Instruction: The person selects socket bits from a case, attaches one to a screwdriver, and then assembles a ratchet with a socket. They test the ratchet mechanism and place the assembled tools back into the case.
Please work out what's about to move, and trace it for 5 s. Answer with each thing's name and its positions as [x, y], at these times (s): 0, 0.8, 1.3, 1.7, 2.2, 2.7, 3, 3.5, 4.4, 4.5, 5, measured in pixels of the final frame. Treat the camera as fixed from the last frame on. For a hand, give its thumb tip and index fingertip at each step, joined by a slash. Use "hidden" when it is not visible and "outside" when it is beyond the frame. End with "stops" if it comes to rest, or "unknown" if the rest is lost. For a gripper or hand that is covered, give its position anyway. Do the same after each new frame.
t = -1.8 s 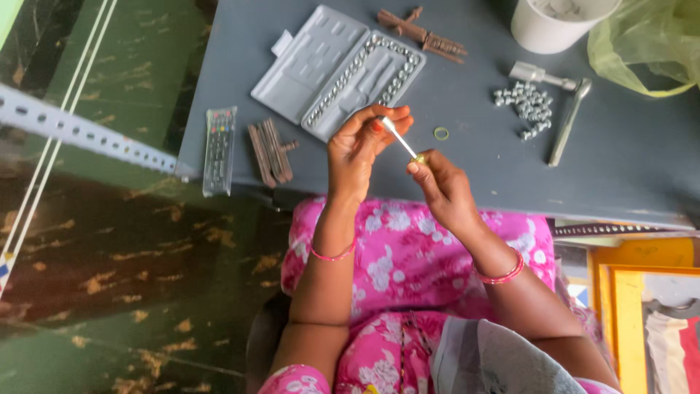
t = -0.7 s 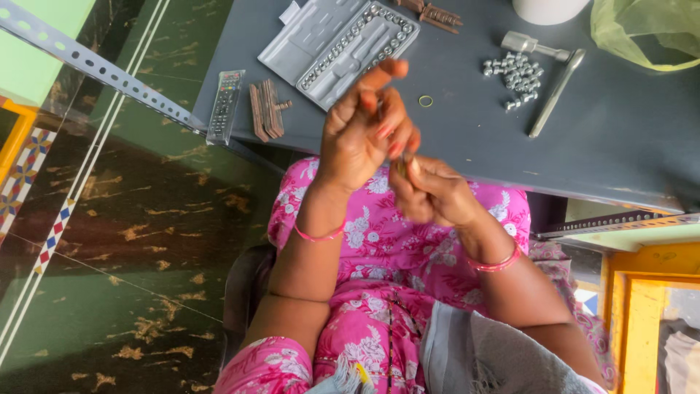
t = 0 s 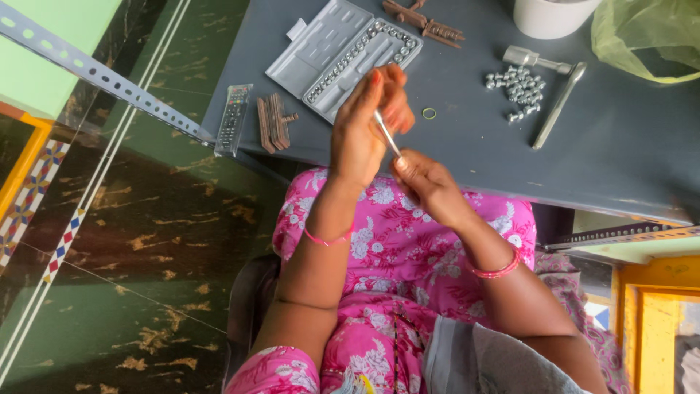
yellow-handled screwdriver: [399, 155] [413, 178] [423, 154] [447, 146] [490, 149] [448, 74] [450, 79] [446, 82] [447, 85] [448, 86] [421, 100]
small socket bit: [377, 116] [398, 114] [410, 113] [427, 101] [402, 107] [387, 110] [385, 102] [386, 105] [385, 114] stops
left hand: [365, 69]/[392, 83] [382, 75]/[387, 109] [396, 80]/[404, 112] [415, 98]/[434, 87] [364, 82]/[361, 68] [377, 110]/[387, 93] [385, 102]/[384, 77] [387, 104]/[388, 83] [382, 107]/[386, 86] [380, 104]/[384, 83] [385, 99]/[384, 83]
right hand: [400, 159]/[400, 179] [410, 164]/[413, 182] [424, 158]/[423, 184] [438, 150]/[440, 164] [481, 153]/[477, 168] [447, 81]/[455, 63] [449, 85]/[457, 72] [447, 89]/[453, 76] [448, 93]/[453, 80] [450, 94]/[455, 82] [422, 108]/[422, 94]

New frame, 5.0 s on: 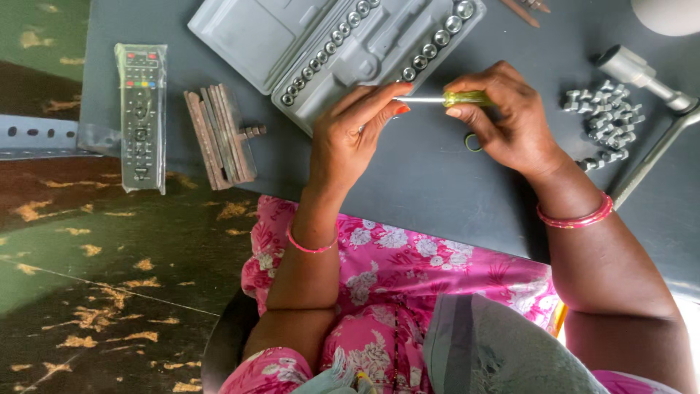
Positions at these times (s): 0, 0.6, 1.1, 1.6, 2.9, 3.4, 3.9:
yellow-handled screwdriver: [450, 100] [437, 104] [488, 60] [415, 24] [417, 29] [425, 17] [410, 34]
left hand: [395, 104]/[401, 77] [379, 93]/[378, 83] [226, 70]/[250, 50] [216, 67]/[245, 51] stops
right hand: [447, 112]/[454, 91] [448, 119]/[451, 100] [493, 68]/[492, 58] [437, 18]/[424, 7] outside outside outside

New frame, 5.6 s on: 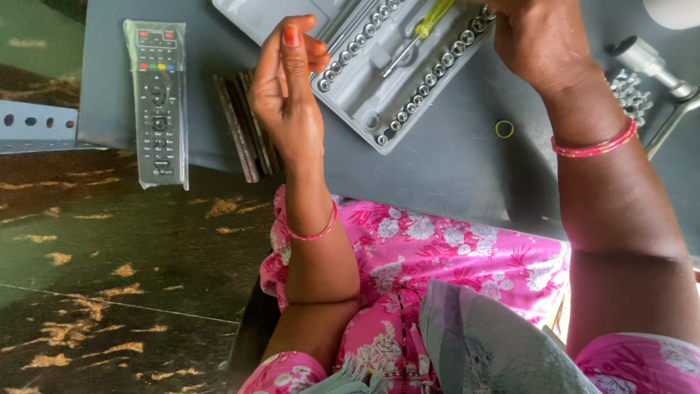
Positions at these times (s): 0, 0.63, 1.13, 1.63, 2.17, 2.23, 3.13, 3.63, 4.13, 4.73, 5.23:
ratchet wrench with extension bar: [673, 120] [673, 120] [673, 120] [673, 120] outside outside [657, 180] [597, 152] [603, 177] [626, 160] outside
large deep steel socket: [640, 56] [640, 56] [640, 56] [640, 56] [611, 77] [616, 76] [511, 182] [489, 178] [517, 188] [556, 202] [508, 184]
left hand: [290, 39]/[309, 23] [290, 38]/[309, 22] [292, 36]/[310, 22] [286, 32]/[299, 25] [301, 30]/[312, 26] [299, 31]/[311, 25] [519, 187]/[503, 150] [492, 181]/[470, 182] [503, 194]/[492, 210] [564, 188]/[531, 156] [504, 184]/[500, 169]
right hand: [513, 12]/[471, 7] [490, 12]/[455, 5] [453, 56]/[413, 47] [642, 81]/[664, 67] [628, 136]/[626, 143] [635, 131]/[622, 139] [564, 167]/[544, 177] [542, 151]/[534, 151] [544, 168]/[539, 163] [541, 149]/[534, 148] [606, 143]/[565, 148]

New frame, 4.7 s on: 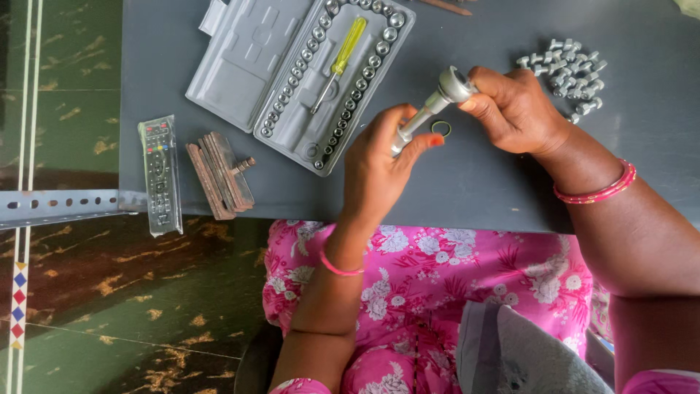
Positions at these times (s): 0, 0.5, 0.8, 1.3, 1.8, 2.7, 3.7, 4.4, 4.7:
ratchet wrench with extension bar: [458, 86] [490, 56] [468, 79] [450, 102] [430, 96] [415, 97] stops
large deep steel socket: [398, 142] [419, 143] [377, 149] hidden hidden [296, 115] [306, 110] [299, 118] [298, 115]
left hand: [435, 130]/[407, 111] [436, 145]/[432, 133] [336, 135]/[404, 128] [422, 148]/[427, 157] [402, 128]/[390, 106] [313, 120]/[267, 70] [308, 121]/[300, 86] [267, 120]/[262, 96] [306, 124]/[288, 102]
right hand: [460, 102]/[467, 104] [494, 75]/[484, 94] [471, 99]/[460, 107] [455, 114]/[466, 111] [462, 98]/[473, 99] [457, 100]/[470, 92] [458, 106]/[468, 93] stops

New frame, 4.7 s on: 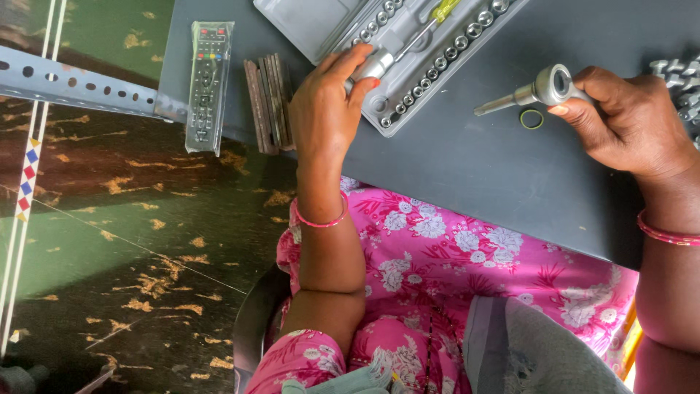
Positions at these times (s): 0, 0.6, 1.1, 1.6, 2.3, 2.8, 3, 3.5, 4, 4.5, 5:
ratchet wrench with extension bar: [556, 86] [554, 90] [550, 92] [554, 85] [515, 106] [509, 137] [528, 106] [522, 114] [526, 154] [511, 155] [525, 115]
large deep steel socket: [373, 67] [375, 68] hidden hidden [368, 81] stops
left hand: [376, 80]/[365, 48] [373, 72]/[365, 53] [395, 75]/[411, 50] [399, 70]/[416, 36] [493, 119]/[492, 114] [482, 136]/[489, 147] [509, 120]/[503, 99] [508, 135]/[501, 122] [499, 160]/[504, 186] [500, 173]/[512, 174] [509, 131]/[505, 113]
right hand: [554, 108]/[564, 97] [553, 113]/[565, 99] [545, 114]/[560, 100] [555, 104]/[564, 101] [519, 130]/[510, 129] [511, 157]/[503, 149] [526, 129]/[514, 137] [524, 137]/[502, 142] [540, 178]/[518, 173] [514, 185]/[499, 169] [520, 140]/[515, 130]

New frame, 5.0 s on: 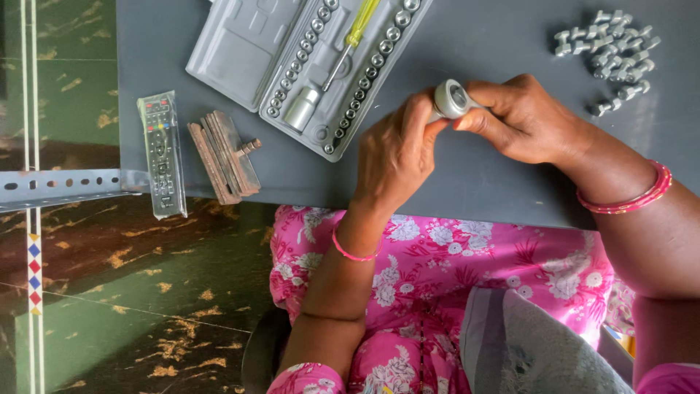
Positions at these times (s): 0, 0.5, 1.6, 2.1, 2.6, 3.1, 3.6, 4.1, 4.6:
ratchet wrench with extension bar: [454, 100] [452, 161] [459, 89] [455, 95] [466, 66] [474, 136] [463, 66] [468, 80] [480, 88]
left hand: [441, 119]/[432, 103] [423, 175]/[447, 192] [443, 111]/[453, 98] [435, 112]/[455, 116] [448, 87]/[442, 74] [452, 148]/[474, 159] [449, 87]/[444, 75] [449, 84]/[437, 54] [460, 93]/[445, 76]
right hand: [458, 123]/[455, 115] [469, 179]/[458, 176] [465, 106]/[461, 75] [463, 110]/[447, 68] [463, 90]/[456, 43] [475, 149]/[452, 125] [472, 84]/[456, 45] [467, 71]/[446, 56] [458, 70]/[468, 76]

